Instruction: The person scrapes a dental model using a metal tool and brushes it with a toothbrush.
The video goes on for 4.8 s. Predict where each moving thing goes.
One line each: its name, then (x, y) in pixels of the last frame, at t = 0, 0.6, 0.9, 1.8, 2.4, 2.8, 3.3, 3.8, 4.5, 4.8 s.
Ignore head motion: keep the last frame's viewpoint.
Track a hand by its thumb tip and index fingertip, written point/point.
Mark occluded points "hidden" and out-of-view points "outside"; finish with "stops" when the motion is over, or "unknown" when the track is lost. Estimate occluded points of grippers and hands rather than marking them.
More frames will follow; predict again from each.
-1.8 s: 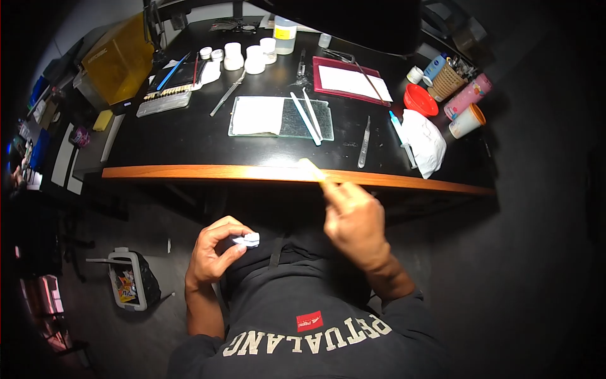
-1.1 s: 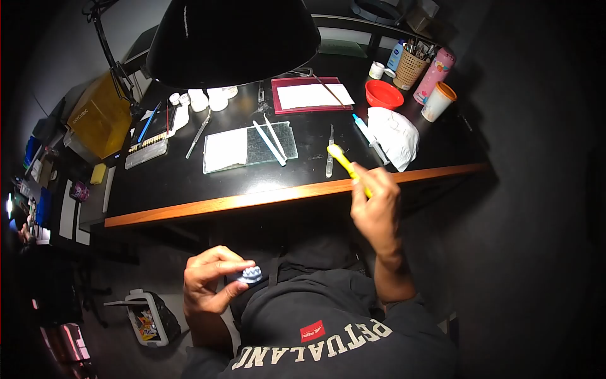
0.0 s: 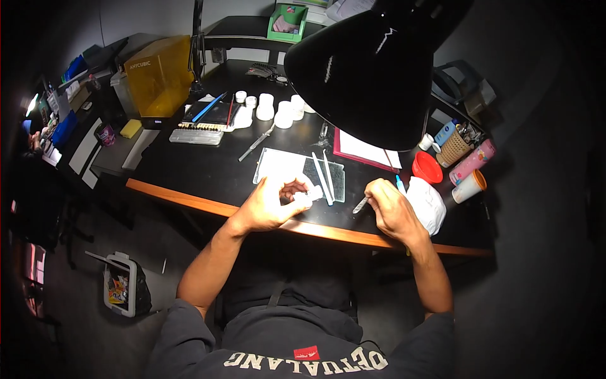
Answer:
small white dental model: (311, 194) (265, 203) (262, 210) (462, 235) (460, 234) (459, 234) (457, 234) (468, 244) (294, 198) (234, 156)
yellow toothbrush: hidden hidden hidden (376, 285) (376, 285) (375, 283) (357, 301) (478, 277) (459, 231) (461, 233)
metal scalpel: (365, 201) (393, 213) (460, 253) hidden hidden hidden hidden hidden hidden hidden
left hand: (309, 204)/(310, 192) (266, 209)/(267, 198) (261, 215)/(266, 197) (463, 239)/(461, 232) (451, 238)/(451, 229) (447, 241)/(449, 230) (448, 250)/(453, 232) (461, 256)/(471, 242) (304, 209)/(300, 198) (246, 159)/(238, 158)
right hand: (372, 198)/(370, 194) (376, 196)/(379, 196) (461, 238)/(455, 229) (369, 308)/(368, 308) (366, 286)/(367, 287) (377, 284)/(375, 285) (358, 307)/(359, 307) (478, 288)/(478, 289) (473, 234)/(476, 226) (388, 214)/(391, 206)

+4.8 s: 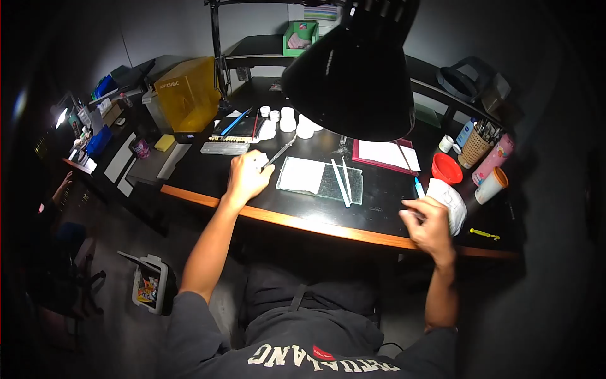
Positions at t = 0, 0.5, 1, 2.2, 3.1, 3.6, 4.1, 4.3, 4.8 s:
small white dental model: (259, 165) (248, 173) (251, 177) (325, 200) (315, 196) (317, 216) (316, 212) (314, 211) (316, 198)
metal scalpel: hidden (361, 195) (349, 187) (379, 217) (385, 213) (364, 223) (366, 210) (366, 207) (379, 203)
glass slab with tissue and sticks: (320, 180) (314, 178) (306, 174) (307, 156) stops
long metal tweezers: (280, 153) (260, 158) (257, 162) stops
left hand: (270, 167)/(263, 166) (255, 174)/(247, 177) (262, 177)/(252, 180) (328, 205)/(326, 196) (323, 205)/(321, 193) (332, 220)/(331, 214) (331, 213)/(328, 211) (330, 210)/(328, 208) (326, 208)/(322, 193)
right hand: (404, 213)/(406, 206) (349, 205)/(358, 195) (339, 198)/(348, 181) (415, 221)/(382, 203) (371, 210)/(373, 205) (350, 224)/(349, 218) (349, 213)/(350, 206) (343, 211)/(343, 207) (364, 199)/(361, 199)

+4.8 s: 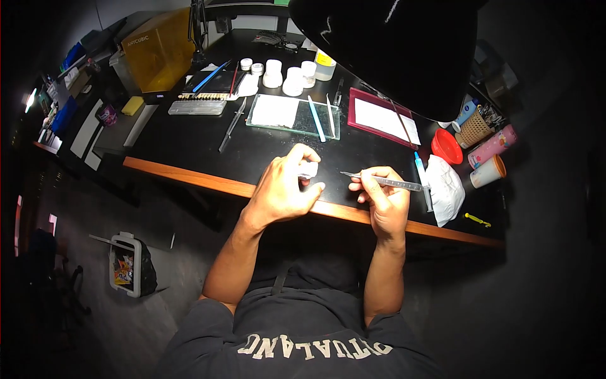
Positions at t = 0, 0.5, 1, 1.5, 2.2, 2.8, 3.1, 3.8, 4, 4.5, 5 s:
small white dental model: (308, 170) (316, 173) (318, 179) (316, 181) (319, 182) (319, 186) (316, 186) stops
metal scalpel: (383, 181) (375, 189) (360, 214) (357, 216) (361, 217) (369, 213) (366, 216) (360, 216) stops
left hand: (319, 183)/(315, 165) (321, 183)/(321, 170) (318, 187)/(325, 172) (316, 189)/(324, 172) (315, 188)/(325, 173) (313, 194)/(328, 178) (314, 196)/(324, 176) (316, 194)/(321, 172) (317, 192)/(319, 174) (316, 193)/(314, 180) (315, 191)/(315, 178)
right hand: (365, 175)/(362, 174) (347, 179)/(355, 173) (332, 189)/(343, 192) (330, 191)/(339, 192) (332, 194)/(342, 197) (336, 194)/(348, 199) (333, 194)/(344, 198) stops

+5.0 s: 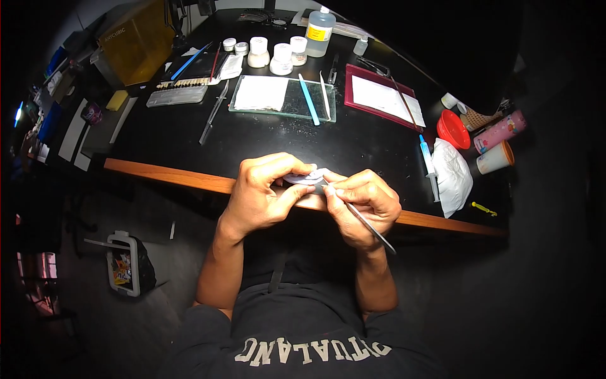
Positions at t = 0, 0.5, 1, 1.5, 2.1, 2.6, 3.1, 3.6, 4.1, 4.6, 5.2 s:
left hand: (308, 185)/(308, 170) (310, 188)/(309, 171) (310, 187)/(309, 171) (308, 188)/(307, 172) (305, 188)/(309, 169) (303, 188)/(310, 169) (301, 193)/(307, 176) stops

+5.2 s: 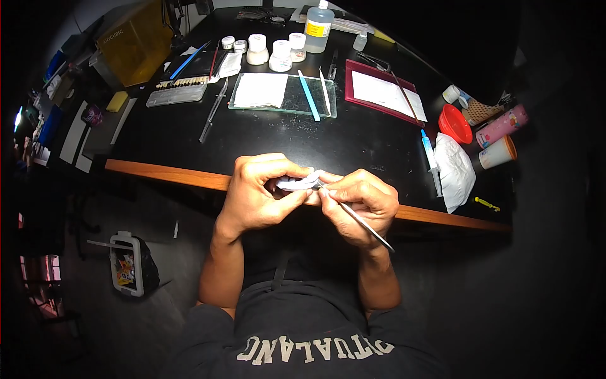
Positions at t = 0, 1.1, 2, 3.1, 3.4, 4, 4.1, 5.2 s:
left hand: (304, 190)/(308, 171) (300, 193)/(305, 175) (302, 196)/(304, 179) (303, 200)/(304, 183) (303, 198)/(304, 182) stops

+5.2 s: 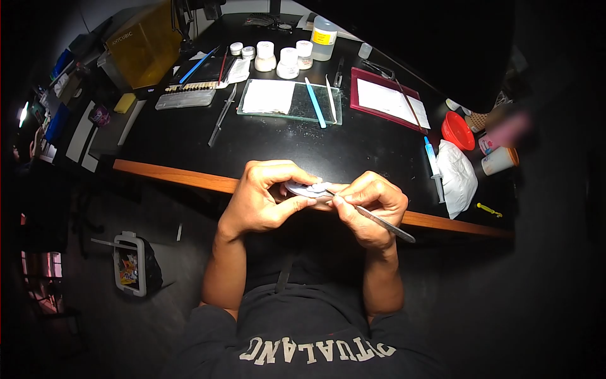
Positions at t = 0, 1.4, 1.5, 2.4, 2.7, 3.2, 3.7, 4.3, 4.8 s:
small white dental model: (309, 189) (307, 181) (307, 181) (315, 180) stops
metal scalpel: (370, 215) (366, 216) (366, 216) (364, 214) (361, 212) (340, 226) stops
left hand: (311, 198)/(313, 183) (310, 193)/(313, 177) (312, 191)/(312, 177) (311, 194)/(311, 170) (312, 193)/(310, 161) (309, 194)/(316, 151) stops
right hand: (335, 200)/(346, 203) (334, 196)/(343, 196) (334, 195)/(344, 195) (327, 188)/(338, 188) (323, 186)/(333, 184) (312, 193)/(324, 194) (312, 193)/(323, 194) (311, 194)/(323, 195) (314, 193)/(328, 200)

